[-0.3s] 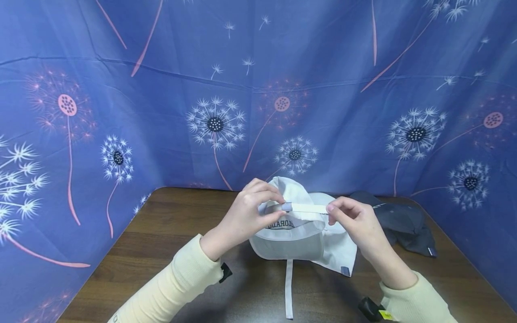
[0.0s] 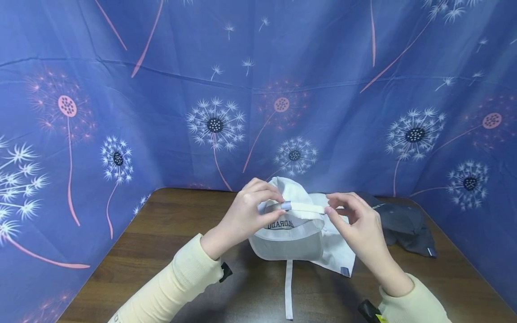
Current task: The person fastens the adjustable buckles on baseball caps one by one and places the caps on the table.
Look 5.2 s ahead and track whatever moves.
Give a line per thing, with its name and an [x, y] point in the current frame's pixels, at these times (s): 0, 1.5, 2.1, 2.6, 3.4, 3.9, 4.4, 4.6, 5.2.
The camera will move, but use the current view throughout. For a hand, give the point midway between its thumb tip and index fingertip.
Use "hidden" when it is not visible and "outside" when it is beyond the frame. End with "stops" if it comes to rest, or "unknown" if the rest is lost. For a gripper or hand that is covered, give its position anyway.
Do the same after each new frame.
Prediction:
white baseball cap with lettering: [287, 224] [290, 222] [289, 224] [287, 226] [285, 225] [279, 219] [271, 214] [267, 214] [253, 215]
left hand: [289, 209] [301, 222] [279, 205] [268, 206] [270, 210] [265, 203] [254, 192] [250, 190] [243, 184]
right hand: [332, 207] [305, 224] [313, 230] [316, 243] [315, 247] [312, 253] [298, 257] [292, 259] [288, 226]

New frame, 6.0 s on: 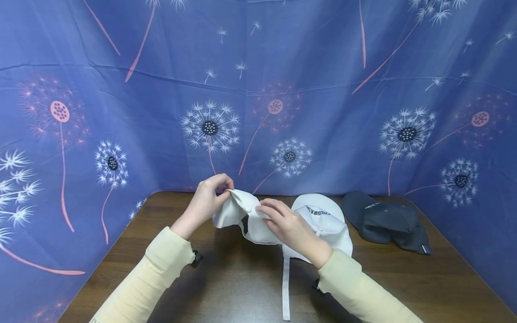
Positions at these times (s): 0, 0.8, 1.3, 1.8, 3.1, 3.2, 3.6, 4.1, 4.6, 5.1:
white baseball cap with lettering: [245, 217] [234, 223] [226, 221] [223, 218] [229, 215] [217, 214] stops
left hand: [234, 191] [214, 212] [203, 223] [197, 226] [208, 219] [213, 219] [238, 217] [272, 218] [289, 217] [301, 219]
right hand: [265, 215] [244, 226] [235, 233] [227, 237] [250, 225] [257, 223] [286, 218] [317, 222] [326, 228] [329, 232]

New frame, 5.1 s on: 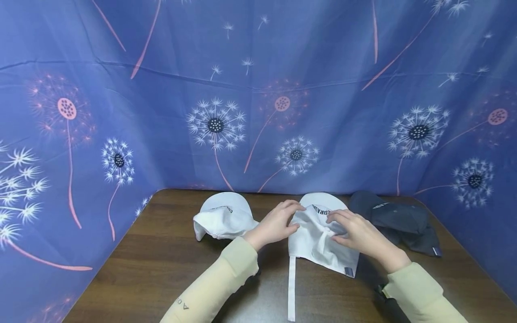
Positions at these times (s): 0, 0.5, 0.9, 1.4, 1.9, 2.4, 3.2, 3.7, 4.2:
white baseball cap with lettering: [322, 233] [322, 235] [322, 235] [322, 233] [319, 233] [316, 232] [298, 244] [293, 242] [290, 231]
left hand: [308, 219] [318, 230] [317, 229] [315, 221] [310, 212] [306, 208] [294, 210] [285, 207] [278, 199]
right hand: [337, 233] [338, 235] [340, 231] [339, 220] [337, 211] [335, 208] [316, 211] [305, 207] [301, 198]

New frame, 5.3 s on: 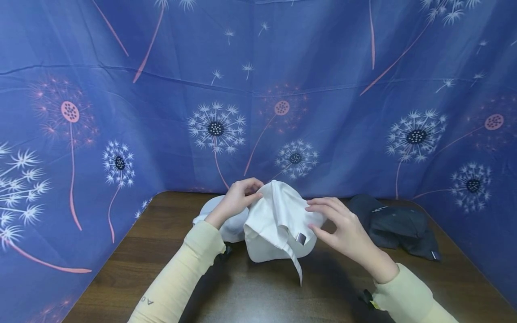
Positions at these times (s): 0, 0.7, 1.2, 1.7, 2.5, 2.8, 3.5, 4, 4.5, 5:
left hand: [269, 193] [267, 193] [268, 194] [268, 195] [265, 193] [268, 192] [300, 205] [303, 204] [303, 201] [303, 198]
right hand: [313, 219] [311, 235] [314, 227] [318, 221] [324, 212] [325, 209] [323, 206] [319, 207] stops

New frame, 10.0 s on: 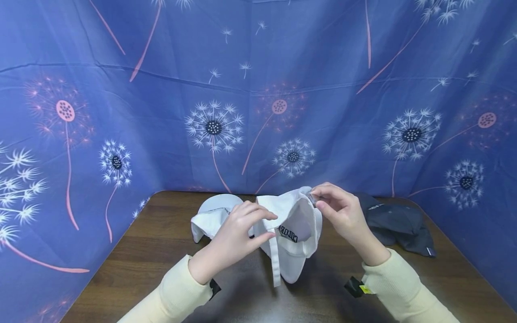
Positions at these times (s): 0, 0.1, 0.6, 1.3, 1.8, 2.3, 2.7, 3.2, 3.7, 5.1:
left hand: [280, 229] [276, 234] [269, 242] [273, 258] [272, 248] [273, 231] [280, 208] [285, 186] [284, 176] [287, 169]
right hand: [320, 200] [321, 199] [323, 196] [322, 196] [325, 194] [325, 193] [326, 189] [325, 186] [321, 188] [318, 189]

